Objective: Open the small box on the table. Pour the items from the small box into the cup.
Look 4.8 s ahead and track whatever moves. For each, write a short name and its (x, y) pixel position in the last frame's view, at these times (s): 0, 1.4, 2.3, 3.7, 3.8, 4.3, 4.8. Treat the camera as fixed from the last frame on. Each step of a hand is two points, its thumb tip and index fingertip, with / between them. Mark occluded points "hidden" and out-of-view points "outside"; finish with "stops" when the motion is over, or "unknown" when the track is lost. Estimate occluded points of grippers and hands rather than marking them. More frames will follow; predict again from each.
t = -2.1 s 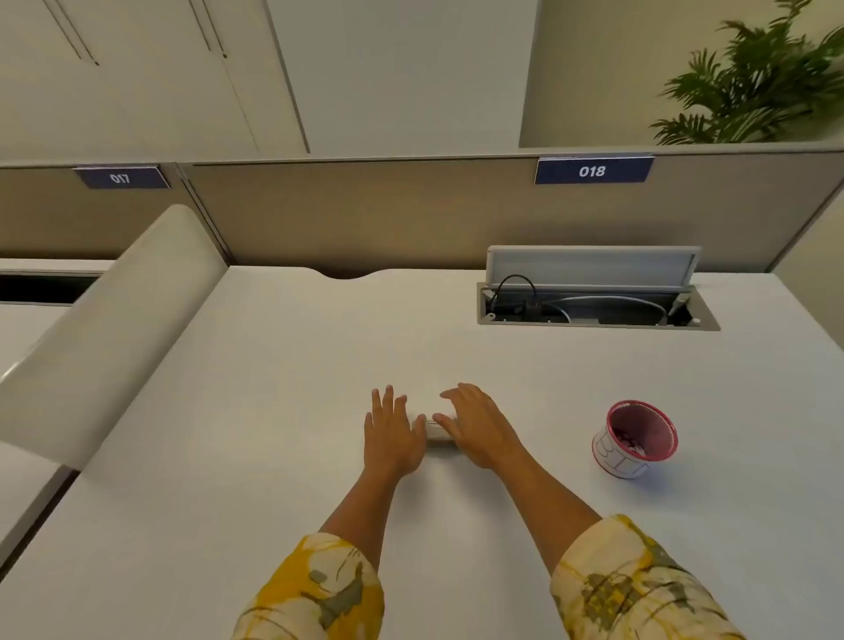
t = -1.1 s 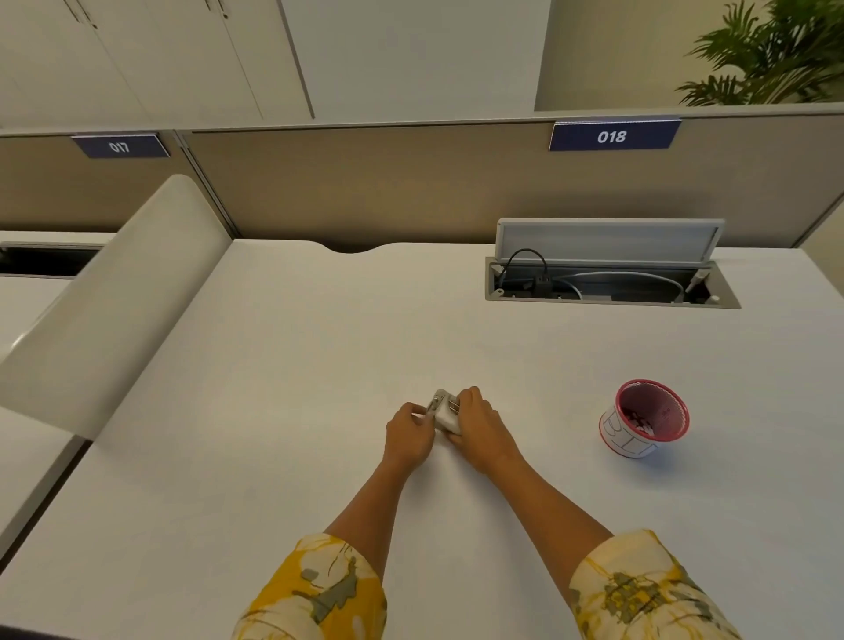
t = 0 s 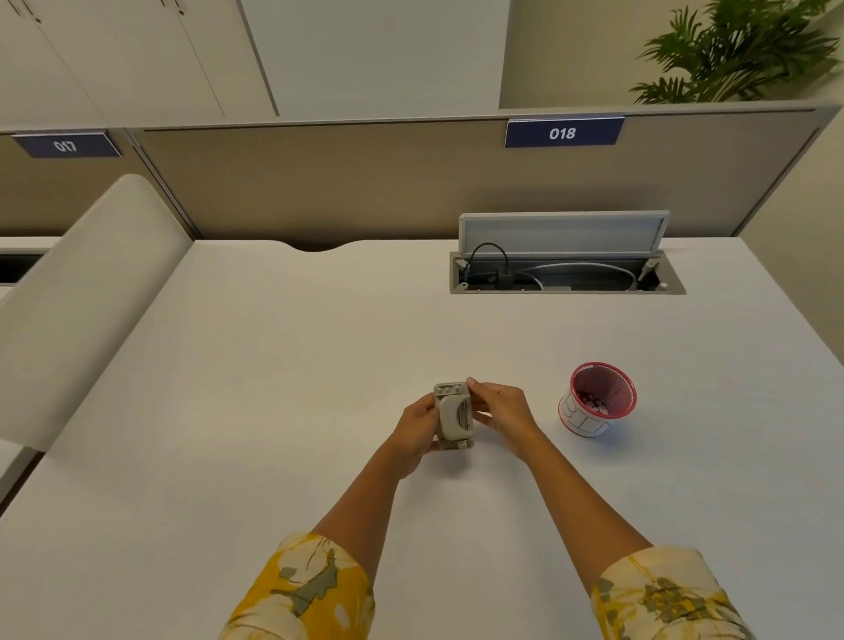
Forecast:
small grey box-shaped hole punch: (454, 414) (453, 395) (467, 375) (493, 375) (494, 374) (490, 434) (494, 438)
left hand: (455, 402)/(465, 394) (422, 382)/(453, 387) (448, 382)/(473, 380) (438, 382)/(457, 386) (437, 382)/(454, 387) (429, 389)/(449, 404) (438, 383)/(461, 383)
right hand: (469, 381)/(459, 389) (433, 402)/(456, 369) (448, 368)/(480, 351) (511, 361)/(484, 363) (514, 364)/(489, 364) (510, 425)/(500, 422) (519, 420)/(518, 412)

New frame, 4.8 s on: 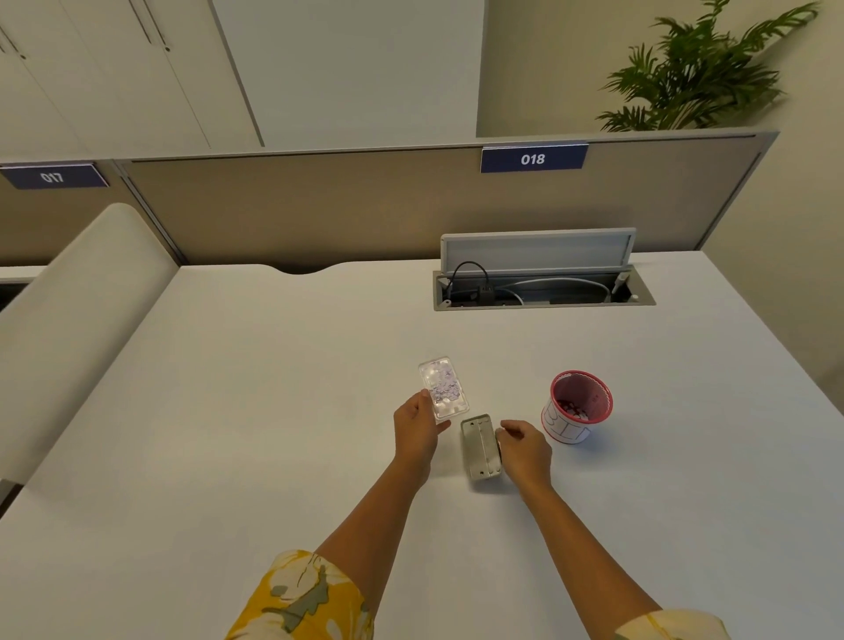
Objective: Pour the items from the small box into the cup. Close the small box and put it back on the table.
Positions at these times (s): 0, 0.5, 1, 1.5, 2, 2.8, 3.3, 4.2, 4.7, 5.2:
clear plastic tray: (442, 388) (479, 372) (541, 363) (604, 397) (593, 396) (588, 398) (593, 395) (498, 372) (412, 412) (398, 425)
small paper bits: (446, 388) (481, 373) (539, 363) (594, 396) (581, 403) (578, 412) (578, 412) hidden hidden hidden
left hand: (425, 396)/(446, 396) (465, 385)/(471, 382) (530, 379)/(526, 367) (551, 407)/(545, 374) (542, 433)/(560, 392) (547, 437)/(559, 392) (548, 439)/(559, 393) (490, 373)/(490, 369) (407, 399)/(416, 393) (392, 419)/(402, 406)
right hand: (504, 429)/(503, 422) (492, 394)/(490, 391) (559, 386)/(562, 380) (630, 414)/(621, 411) (611, 400)/(618, 393) (605, 421)/(611, 408) (608, 417)/(619, 407) (514, 399)/(511, 399) (461, 448)/(504, 428) (448, 452)/(482, 434)

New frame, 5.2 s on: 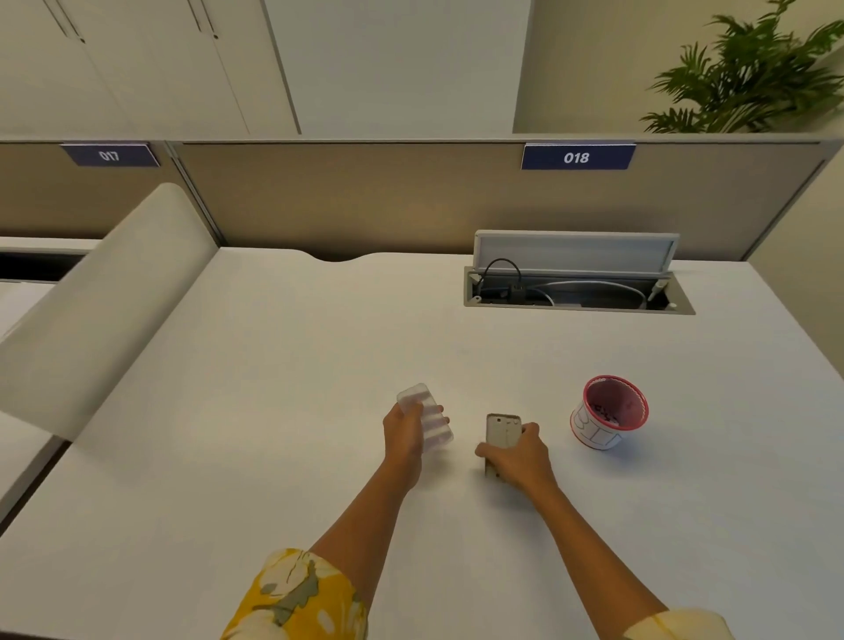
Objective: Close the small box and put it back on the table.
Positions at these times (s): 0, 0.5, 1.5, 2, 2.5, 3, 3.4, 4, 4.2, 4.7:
small grey box-shaped hole punch: (502, 441) (498, 415) (460, 417) (464, 416) (469, 414) (477, 412) (471, 416) (476, 430) (475, 428) (455, 404)
clear plastic tray: (425, 416) (447, 422) hidden hidden hidden hidden hidden hidden hidden hidden
left hand: (419, 409)/(430, 397) (428, 391)/(449, 394) (433, 389)/(476, 393) (438, 392)/(482, 395) (441, 393)/(488, 396) (461, 388)/(488, 386) (453, 389)/(477, 383) (463, 396)/(488, 395) (458, 397)/(485, 402) (432, 385)/(461, 381)
right hand: (473, 446)/(508, 432) (465, 406)/(477, 396) (449, 410)/(459, 376) (454, 415)/(464, 383) (455, 405)/(477, 381) (465, 402)/(488, 384) (488, 388)/(491, 379) (489, 394)/(482, 394) (487, 391)/(483, 388) (484, 411)/(471, 409)

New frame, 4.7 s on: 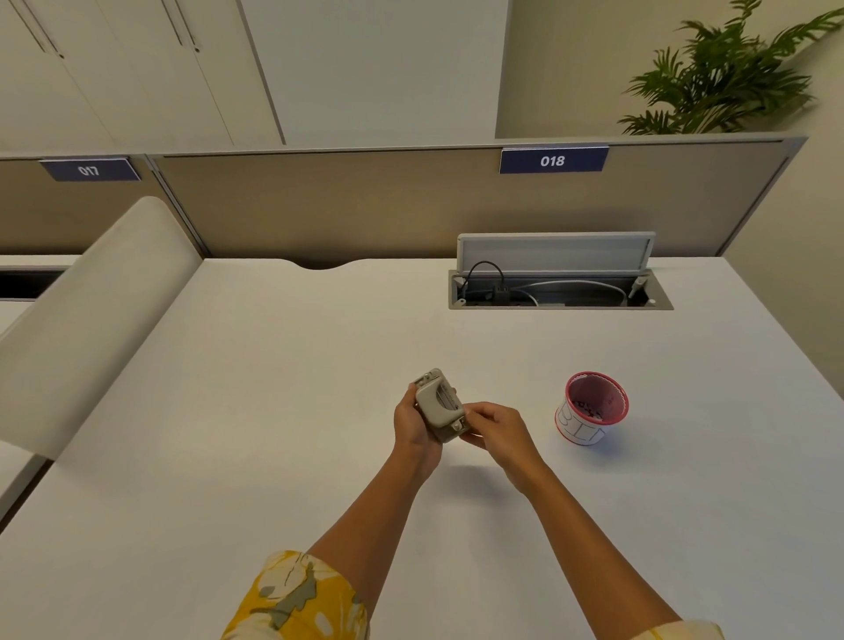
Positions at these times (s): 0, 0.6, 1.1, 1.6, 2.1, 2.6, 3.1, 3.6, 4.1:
small grey box-shaped hole punch: (439, 405) (453, 415) (439, 406) (444, 401) (455, 401) (467, 406) (466, 402) (443, 388) (419, 362)
left hand: (417, 388)/(445, 383) (433, 388)/(447, 391) (417, 398)/(427, 390) (415, 392)/(429, 389) (439, 393)/(442, 396) (446, 400)/(455, 401) (448, 397)/(447, 395) (424, 396)/(422, 378) (397, 375)/(397, 357)
right hand: (468, 411)/(456, 410) (477, 415)/(469, 410) (463, 417)/(463, 406) (462, 414)/(473, 397) (479, 403)/(483, 393) (473, 421)/(485, 402) (470, 419)/(485, 398) (460, 403)/(469, 382) (434, 366)/(446, 355)

